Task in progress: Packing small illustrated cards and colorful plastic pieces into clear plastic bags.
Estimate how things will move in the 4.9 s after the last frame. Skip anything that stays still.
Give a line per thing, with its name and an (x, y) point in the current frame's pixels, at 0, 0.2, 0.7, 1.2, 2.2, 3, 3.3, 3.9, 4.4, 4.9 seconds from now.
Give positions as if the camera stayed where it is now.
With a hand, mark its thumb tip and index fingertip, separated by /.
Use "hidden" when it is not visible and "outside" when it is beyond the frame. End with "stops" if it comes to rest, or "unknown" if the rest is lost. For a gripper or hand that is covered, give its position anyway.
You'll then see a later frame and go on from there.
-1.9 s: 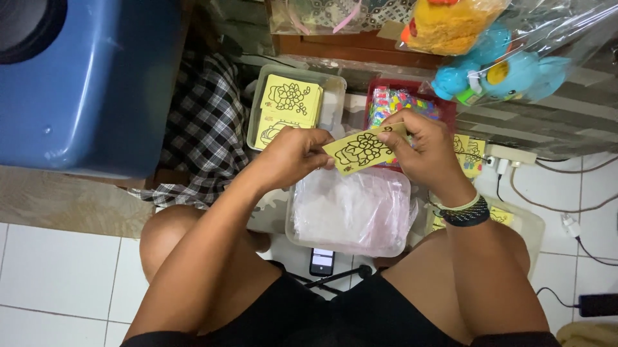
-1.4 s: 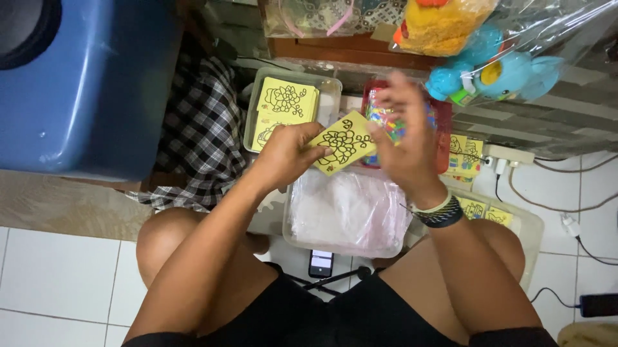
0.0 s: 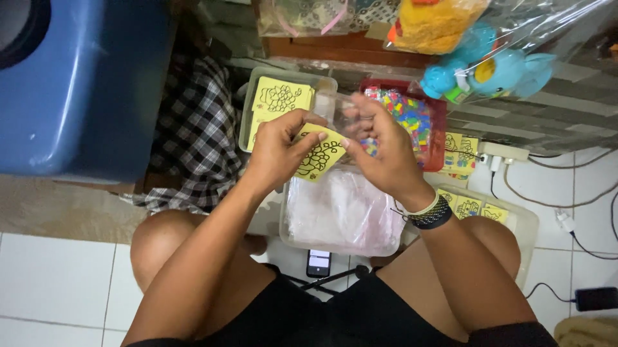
yellow flower card: (317, 152) (325, 153) (305, 117) (300, 108) (334, 142) (336, 146) (337, 150) (328, 133) (316, 118) (310, 117)
clear plastic bag: (324, 138) (332, 139) (312, 99) (308, 88) (348, 129) (346, 135) (348, 142) (340, 116) (326, 100) (321, 97)
strip of colorful pieces: hidden hidden hidden hidden (401, 101) (370, 121) (357, 141) (336, 132) (324, 116) (318, 113)
left hand: (322, 139)/(325, 126) (327, 139)/(332, 124) (298, 118)/(291, 119) (290, 111)/(290, 101) (321, 145)/(321, 136) (323, 150)/(327, 139) (327, 154)/(332, 142) (319, 134)/(321, 123) (308, 118)/(306, 109) (300, 118)/(295, 107)
right hand: (344, 144)/(355, 95) (352, 135)/(352, 127) (394, 125)/(394, 117) (394, 130)/(395, 128) (423, 99)/(432, 97) (372, 120)/(373, 110) (360, 134)/(365, 127) (450, 75)/(451, 85) (380, 125)/(376, 120) (343, 169)/(343, 153)

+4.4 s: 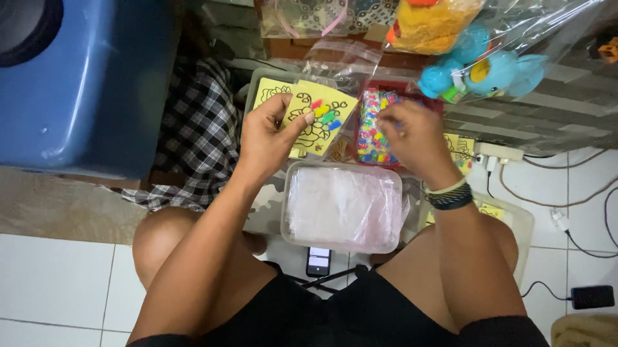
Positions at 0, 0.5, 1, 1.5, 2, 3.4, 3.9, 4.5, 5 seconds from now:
yellow flower card: (318, 118) (312, 116) (300, 105) (299, 108) (320, 122) (333, 147) (333, 139) (343, 144) (338, 149)
clear plastic bag: (327, 99) (323, 96) (308, 85) (308, 89) (333, 107) (346, 133) (343, 123) (350, 128) (343, 134)
strip of colorful pieces: (325, 115) (320, 113) (308, 103) (307, 105) (327, 122) (345, 147) (342, 140) (334, 167) (331, 169)
thin wooden stick: hidden hidden hidden hidden (390, 110) (346, 130) (337, 123) hidden hidden
left hand: (311, 117)/(308, 108) (302, 117)/(298, 107) (295, 108)/(290, 99) (293, 110)/(290, 101) (313, 124)/(310, 114) (330, 148)/(329, 139) (329, 140)/(328, 129) (335, 144)/(325, 108) (333, 144)/(330, 128)
right hand: (380, 124)/(376, 119) (344, 168)/(344, 153) (353, 162)/(345, 161) (350, 154)/(345, 153) (401, 101)/(409, 97) (352, 122)/(347, 118) (357, 120)/(345, 108) (372, 121)/(362, 127) (360, 128)/(357, 141)

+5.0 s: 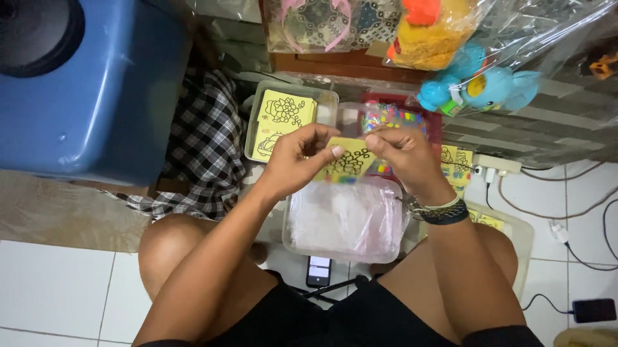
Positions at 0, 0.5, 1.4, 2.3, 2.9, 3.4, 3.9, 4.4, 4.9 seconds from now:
yellow flower card: (347, 159) (339, 157) (331, 149) (336, 155) (336, 158) (334, 158) (333, 158) (330, 154) (340, 160)
clear plastic bag: (351, 145) (344, 143) (332, 132) (339, 140) (339, 142) (338, 141) (338, 142) (332, 151) (340, 159)
strip of colorful pieces: (340, 178) (337, 172) (332, 169) (334, 181) (336, 184) (333, 183) (332, 177) (328, 169) (346, 179)
left hand: (343, 154)/(339, 139) (331, 139)/(330, 134) (321, 135)/(329, 119) (334, 158)/(349, 124) (333, 158)/(345, 123) (337, 151)/(347, 125) (332, 149)/(337, 131) (325, 144)/(328, 135) (332, 151)/(329, 143)
right hand: (368, 140)/(365, 151) (366, 134)/(364, 146) (362, 139)/(364, 112) (357, 141)/(358, 123) (356, 143)/(357, 124) (354, 144)/(355, 123) (354, 146)/(355, 130) (355, 143)/(356, 138) (360, 140)/(360, 138)

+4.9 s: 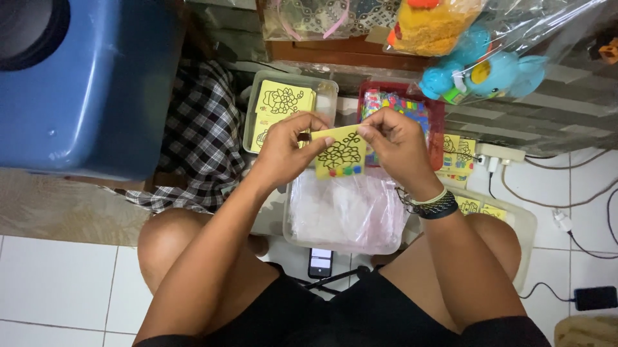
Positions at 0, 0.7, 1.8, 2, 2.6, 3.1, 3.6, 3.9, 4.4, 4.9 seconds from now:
yellow flower card: (339, 151) (339, 145) (373, 112) (447, 88) (517, 202) (496, 220) (490, 205) (522, 211) hidden hidden
clear plastic bag: (339, 150) (339, 145) (373, 112) (447, 88) (517, 202) (496, 220) (490, 205) (522, 211) hidden hidden
strip of colorful pieces: (345, 171) (341, 165) (379, 143) (430, 128) (494, 217) hidden hidden hidden hidden hidden
clear plastic bag: hidden hidden hidden hidden (314, 179) (329, 182) (328, 179) (325, 175) (317, 171) (335, 140)
left hand: (330, 142)/(327, 134) (325, 133)/(311, 136) (325, 175)/(322, 162) (319, 197)/(323, 172) (321, 207)/(328, 179) (333, 207)/(339, 179) (333, 203)/(337, 176) (331, 191)/(332, 185) (325, 184)/(331, 177) (312, 139)/(316, 124)
right hand: (359, 131)/(359, 128) (356, 130)/(359, 129) (395, 113)/(400, 110) (446, 92)/(454, 90) (518, 215)/(521, 210) (499, 231)/(504, 229) (463, 218)/(484, 209) (475, 234)/(474, 228) (506, 220)/(500, 169) (355, 163)/(352, 158)

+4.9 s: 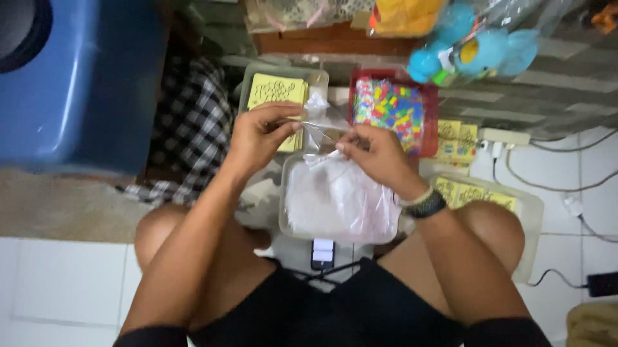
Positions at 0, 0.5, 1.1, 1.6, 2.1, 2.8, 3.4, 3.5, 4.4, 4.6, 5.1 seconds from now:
clear plastic bag: (322, 127) (326, 99) (326, 129) (325, 117) (327, 105) (334, 147) (323, 117) (321, 112) (265, 31) (258, 33) (228, 30)
left hand: (298, 127)/(301, 111) (314, 107)/(310, 91) (321, 132)/(325, 127) (311, 120)/(311, 120) (295, 108)/(291, 96) (329, 160)/(334, 131) (319, 130)/(317, 118) (321, 130)/(315, 114) (258, 64)/(252, 54) (250, 63)/(247, 53) (227, 59)/(223, 49)
right hand: (343, 150)/(340, 146) (328, 139)/(328, 132) (330, 131)/(332, 131) (328, 142)/(343, 98) (377, 99)/(377, 101) (334, 135)/(332, 135) (328, 142)/(329, 121) (327, 140)/(333, 107) (322, 132)/(318, 126) (292, 126)/(280, 115) (292, 113)/(285, 84)

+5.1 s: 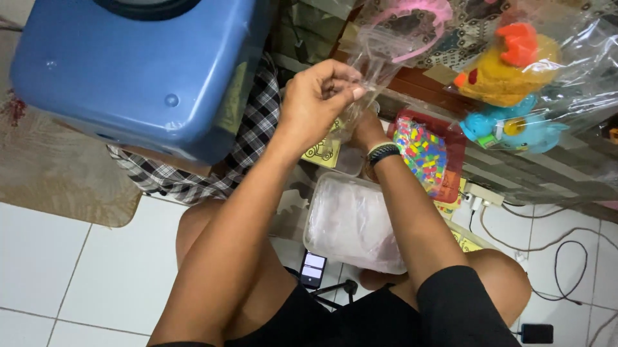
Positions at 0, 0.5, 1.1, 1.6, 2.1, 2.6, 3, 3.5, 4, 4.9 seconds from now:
clear plastic bag: (372, 69) (374, 78) (376, 70) (399, 131) (411, 179) (401, 185) (407, 185) (408, 174) (402, 174) (381, 116)
yellow flower card: hidden hidden (352, 132) (491, 158) (477, 159) (449, 174) (419, 181) (400, 181) (390, 186) (369, 135)
left hand: (357, 93)/(357, 83) (360, 96)/(361, 83) (361, 97)/(361, 82) (384, 143)/(388, 134) (400, 187)/(404, 176) (397, 186)/(404, 182) (393, 188)/(397, 185) (393, 176)/(393, 176) (396, 175)/(403, 167) (366, 133)/(368, 125)
right hand: (340, 140)/(342, 111) (343, 138)/(339, 106) (372, 145)/(364, 118) (522, 158)/(524, 153) (508, 151)/(501, 155) (470, 161)/(468, 162) (441, 165)/(442, 148) (487, 166)/(493, 149) (446, 166)/(452, 153) (370, 184)/(369, 177)

